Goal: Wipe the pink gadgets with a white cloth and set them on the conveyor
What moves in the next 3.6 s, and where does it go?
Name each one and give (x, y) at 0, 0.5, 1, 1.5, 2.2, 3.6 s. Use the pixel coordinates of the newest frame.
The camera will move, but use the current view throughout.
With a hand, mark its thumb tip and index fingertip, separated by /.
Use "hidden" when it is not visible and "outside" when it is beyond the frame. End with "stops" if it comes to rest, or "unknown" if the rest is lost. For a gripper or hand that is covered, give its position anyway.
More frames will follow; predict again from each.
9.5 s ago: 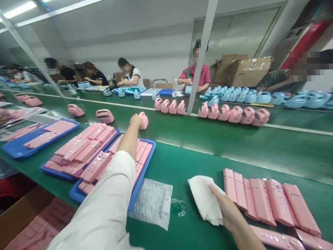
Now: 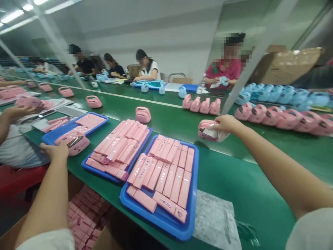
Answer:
white cloth: (217, 134) (320, 229) outside (286, 214) (298, 205) outside
pink speaker with handle: (209, 130) (302, 248) (276, 203) (269, 201) (286, 211) (307, 240)
left hand: (71, 135)/(54, 128) (282, 215)/(273, 197) (263, 187)/(261, 183) (265, 192)/(252, 190) (273, 211)/(259, 193) (286, 210)/(263, 185)
right hand: (208, 129)/(217, 128) (300, 206)/(282, 200) outside/(323, 202) (286, 223)/(277, 200) (302, 204)/(283, 188) outside/(330, 227)

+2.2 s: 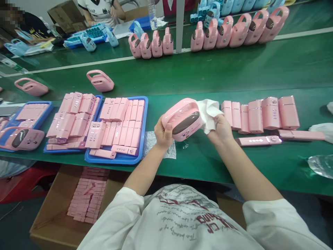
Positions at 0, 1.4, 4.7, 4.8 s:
white cloth: (209, 114) (220, 116) (210, 118) (207, 111)
pink speaker with handle: (183, 120) (193, 132) (184, 116) (189, 121)
left hand: (168, 124)/(173, 116) (181, 120)/(180, 109) (167, 111)/(173, 116) (166, 113)/(169, 120)
right hand: (209, 112)/(203, 106) (207, 126)/(205, 118) (203, 126)/(194, 112) (210, 118)/(199, 108)

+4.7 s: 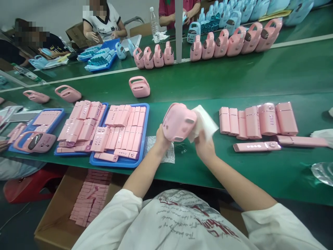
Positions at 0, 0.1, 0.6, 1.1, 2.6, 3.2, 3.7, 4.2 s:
white cloth: (205, 124) (203, 117) (196, 135) (224, 143) (204, 111) (205, 113) (185, 125) (177, 125)
pink speaker with handle: (179, 122) (183, 126) (181, 122) hidden (207, 78) stops
pink speaker with handle: (139, 87) (139, 87) (139, 87) (139, 87) (170, 114) (184, 134) (173, 126) (172, 120)
small pink microphone: (224, 120) (224, 120) (224, 120) (224, 117) (222, 83) stops
right hand: (198, 131)/(190, 118) (205, 124)/(196, 114) (188, 132)/(191, 135) (219, 130)/(227, 130) (212, 104)/(206, 106) (205, 112)/(202, 112) (183, 134)/(178, 121) (180, 133)/(172, 122)

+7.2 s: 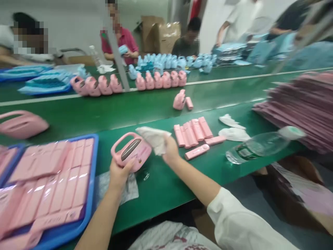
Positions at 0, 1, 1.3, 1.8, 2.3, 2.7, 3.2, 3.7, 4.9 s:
white cloth: (154, 139) (158, 141) (150, 142) (140, 148) (138, 148) (139, 146) (134, 166) (140, 154) (158, 130)
pink speaker with handle: (132, 152) (131, 157) (132, 157) (142, 166) (145, 165) (139, 162) (128, 155) (115, 166) (126, 108)
small pink microphone: (179, 135) (179, 135) (179, 135) (179, 135) (179, 135) (179, 135) (179, 135) (179, 135) (157, 116)
left hand: (136, 156)/(127, 150) (145, 171)/(128, 153) (144, 172)/(125, 154) (146, 187)/(127, 162) (144, 185)/(127, 162) (144, 181)/(129, 157) (131, 167)/(137, 160) (117, 154)/(133, 152) (142, 116)/(130, 108)
right hand: (163, 134)/(152, 135) (165, 136)/(159, 135) (147, 157)/(147, 143) (144, 183)/(135, 153) (140, 182)/(137, 155) (143, 176)/(141, 148) (135, 187)/(124, 182) (141, 161)/(134, 153) (156, 125)/(156, 125)

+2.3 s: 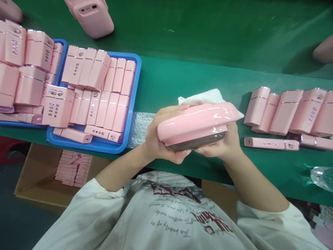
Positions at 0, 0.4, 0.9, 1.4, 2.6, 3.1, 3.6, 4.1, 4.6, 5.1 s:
white cloth: (207, 99) (206, 96) (178, 120) (200, 110) (219, 81) (226, 65) (225, 95) (237, 92) (251, 89) (209, 109)
pink speaker with handle: (197, 127) (198, 122) (195, 106) (178, 120) outside outside stops
pink speaker with handle: (92, 15) (92, 15) (92, 15) (92, 15) (92, 15) hidden hidden (267, 145) (235, 107) (210, 90)
small pink microphone: (257, 106) (257, 106) (257, 106) (257, 106) (249, 46) outside hidden hidden hidden hidden
left hand: (195, 156)/(188, 117) (194, 150)/(187, 107) (180, 122)/(184, 113) (161, 94)/(179, 100) (207, 43)/(193, 16) (126, 5)/outside (182, 21)/(169, 44) (197, 80)/(192, 68) (215, 108)/(194, 88) (207, 119)/(190, 83)
right hand: (190, 150)/(196, 109) (199, 146)/(200, 99) (170, 143)/(161, 132) (199, 121)/(191, 103) (224, 69)/(219, 71) (231, 53)/(234, 67) (233, 84)/(231, 82) (221, 91)/(201, 89) (235, 96)/(234, 83) (209, 116)/(211, 98)

